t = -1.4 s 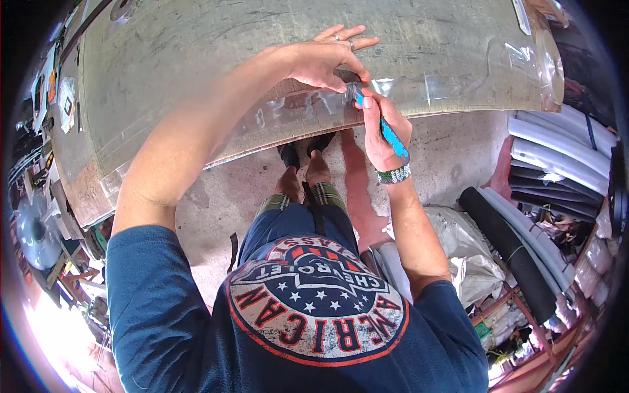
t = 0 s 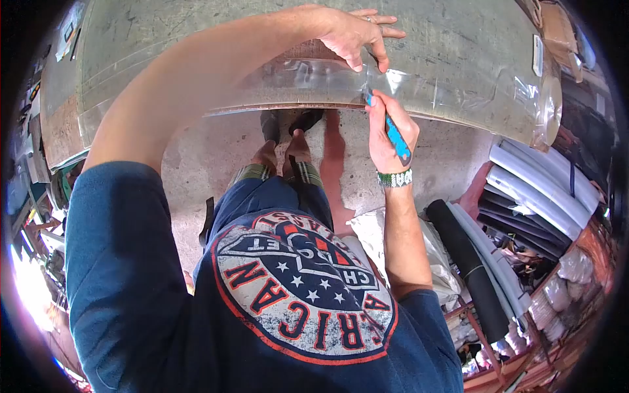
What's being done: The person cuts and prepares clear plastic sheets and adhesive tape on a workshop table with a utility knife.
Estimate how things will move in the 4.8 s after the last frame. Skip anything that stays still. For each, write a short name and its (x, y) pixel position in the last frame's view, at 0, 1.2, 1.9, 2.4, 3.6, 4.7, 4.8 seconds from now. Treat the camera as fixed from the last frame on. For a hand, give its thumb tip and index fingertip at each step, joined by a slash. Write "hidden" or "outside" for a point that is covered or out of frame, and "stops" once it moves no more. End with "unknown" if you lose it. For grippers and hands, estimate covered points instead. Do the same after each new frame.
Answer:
blue utility knife: (391, 132) (428, 58) stops
clear plastic strip: (280, 81) (184, 90) (280, 0) outside outside outside outside
left hand: (349, 68)/(380, 69) (315, 45)/(312, 30) outside outside unknown
right hand: (377, 98)/(377, 91) (365, 36)/(375, 8) outside outside unknown

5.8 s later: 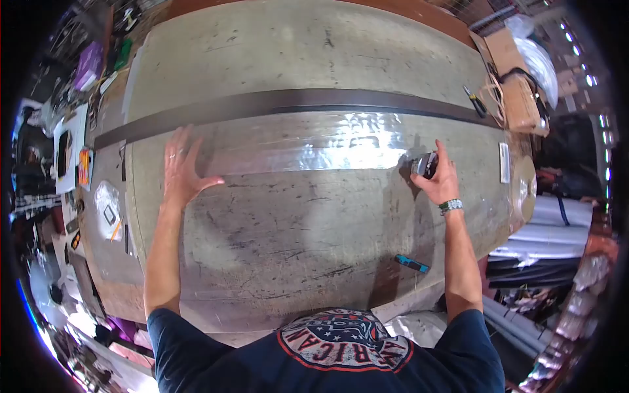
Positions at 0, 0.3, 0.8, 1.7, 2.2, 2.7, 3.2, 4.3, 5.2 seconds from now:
blue utility knife: (413, 263) (413, 263) (413, 263) (413, 263) (413, 263) (415, 267) (456, 214) (415, 200) (415, 200)
round metal disc weight: (425, 165) (377, 112) (269, 67) (276, 68) stops
clear plastic strip: hidden hidden hidden hidden (391, 279) (456, 222) (392, 283) (225, 322) (240, 307)
left hand: (220, 180)/(200, 136) (215, 178)/(196, 145) (198, 181)/(173, 148) (189, 170)/(182, 147) (343, 237)/(341, 225) (446, 229)/(446, 219) (394, 283)/(391, 276) (187, 337)/(184, 331) (165, 317)/(158, 315)
right hand: (415, 177)/(438, 140) (367, 128)/(380, 81) (262, 80)/(269, 40) (341, 170)/(345, 141) (452, 250)/(459, 242) (424, 275)/(427, 270) (471, 228)/(473, 224) (283, 327)/(283, 325) (372, 293)/(372, 290)

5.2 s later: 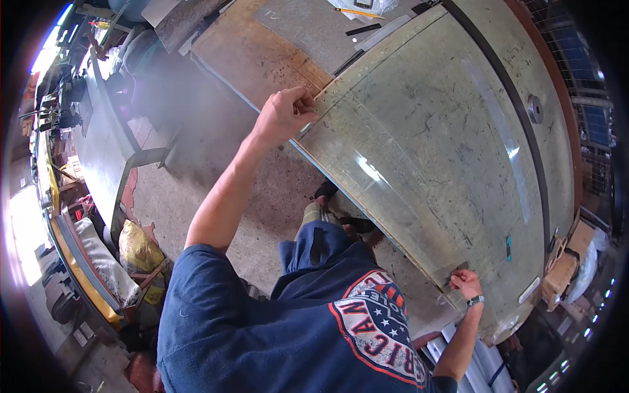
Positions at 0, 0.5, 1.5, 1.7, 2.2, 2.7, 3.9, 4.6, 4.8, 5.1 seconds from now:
blue utility knife: (508, 248) (508, 248) (508, 248) (508, 248) (508, 248) (508, 248) (508, 248) (504, 241) (509, 244) (504, 282)
clear plastic strip: (383, 192) (371, 185) (408, 238) (413, 237) (423, 238) (420, 234) (438, 254) (439, 258) (438, 258) (434, 251)
left hand: (315, 116)/(307, 106) (317, 114)/(306, 103) (299, 99)/(294, 93) (301, 99)/(295, 92) (298, 95)/(292, 90) (303, 101)/(296, 94) (454, 272)/(460, 281) stops
right hand: (452, 277)/(451, 275) (449, 281)/(449, 280) (458, 290)/(459, 292) (460, 286)/(462, 289) (468, 288)/(479, 288) (459, 285)/(467, 290) (456, 283)/(466, 291) (506, 253)/(510, 249) (508, 256)/(510, 255) (513, 278)/(506, 274)

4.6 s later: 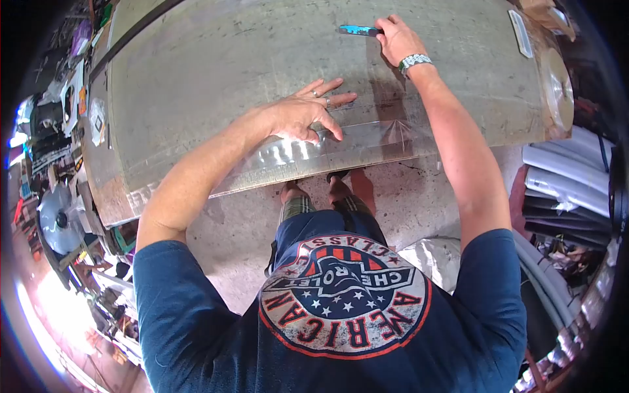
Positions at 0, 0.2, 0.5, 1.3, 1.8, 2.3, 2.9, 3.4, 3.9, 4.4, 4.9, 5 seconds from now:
blue utility knife: (365, 30) (367, 25) (439, 57) (348, 171) (347, 166) (351, 172) (405, 193) (383, 102) (381, 96) stops
clear plastic strip: (270, 157) (271, 157) (267, 155) (277, 150) (281, 147) (283, 143) (285, 135) (280, 128) (220, 155) (273, 83) (253, 33) (257, 36)
left hand: (310, 142)/(339, 138) (312, 142)/(338, 137) (313, 142)/(337, 137) (311, 142)/(336, 139) (310, 141)/(338, 138) (308, 143)/(340, 136) (303, 138)/(336, 137) (271, 130)/(265, 112) (253, 115)/(249, 106) (180, 111)/(186, 109) (131, 57)/(129, 61) (133, 55)/(130, 59)
right hand: (380, 35)/(378, 26) (375, 34)/(384, 28) (425, 39)/(423, 48) (332, 156)/(332, 143) (328, 149)/(329, 138) (328, 156)/(328, 145) (379, 167)/(381, 148) (355, 118)/(376, 82) (278, 106)/(287, 71) outside/(280, 3) outside outside

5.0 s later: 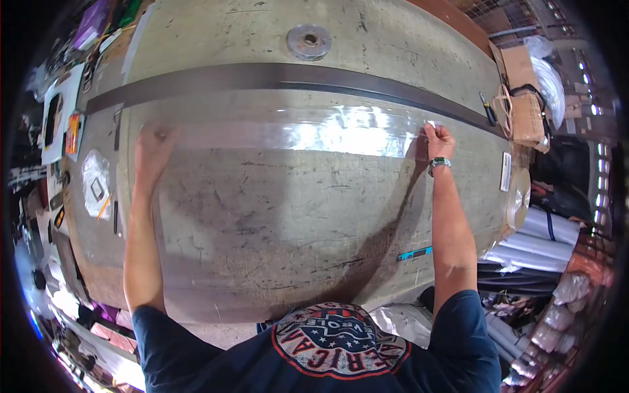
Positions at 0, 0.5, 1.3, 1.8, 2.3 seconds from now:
blue utility knife: (416, 253) (416, 253) (411, 254) (424, 266) (450, 189)
clear plastic strip: (295, 134) (300, 139) (270, 103) stops
left hand: (174, 130)/(167, 132) (167, 130)/(152, 122) (410, 264)/(403, 251) (415, 242)/(411, 238) (381, 290)/(379, 285)
right hand: (425, 124)/(427, 127) (452, 161)/(456, 161) (422, 261)/(428, 254) (437, 272)/(441, 267) (457, 202)/(460, 198)

